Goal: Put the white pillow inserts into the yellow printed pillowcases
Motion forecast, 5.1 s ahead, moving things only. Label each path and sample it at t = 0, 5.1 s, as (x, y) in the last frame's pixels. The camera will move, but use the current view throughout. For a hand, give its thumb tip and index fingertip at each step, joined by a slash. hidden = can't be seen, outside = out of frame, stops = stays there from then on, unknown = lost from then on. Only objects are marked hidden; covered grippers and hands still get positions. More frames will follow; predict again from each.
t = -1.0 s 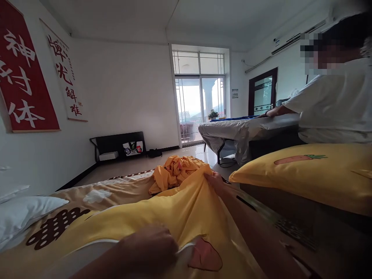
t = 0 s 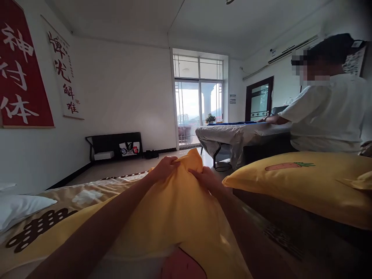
yellow printed pillowcase: (171, 217) (129, 238)
white pillow insert: (128, 265) (81, 238)
left hand: (183, 163)/(179, 168) (113, 242)/(113, 239)
right hand: (190, 168)/(192, 172) (186, 227)/(183, 226)

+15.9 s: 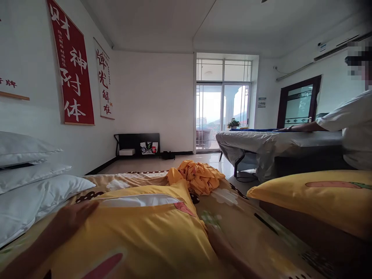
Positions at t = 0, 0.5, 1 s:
yellow printed pillowcase: (137, 231) (144, 229) (143, 232)
white pillow insert: (137, 202) (139, 206) (141, 209)
left hand: (95, 201)/(98, 204) (106, 211)/(106, 212) (120, 217)/(125, 207)

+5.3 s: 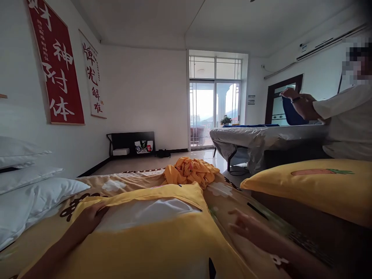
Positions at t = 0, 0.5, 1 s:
right hand: (227, 224)/(224, 216) (182, 214)/(181, 197) (186, 209)/(188, 199)

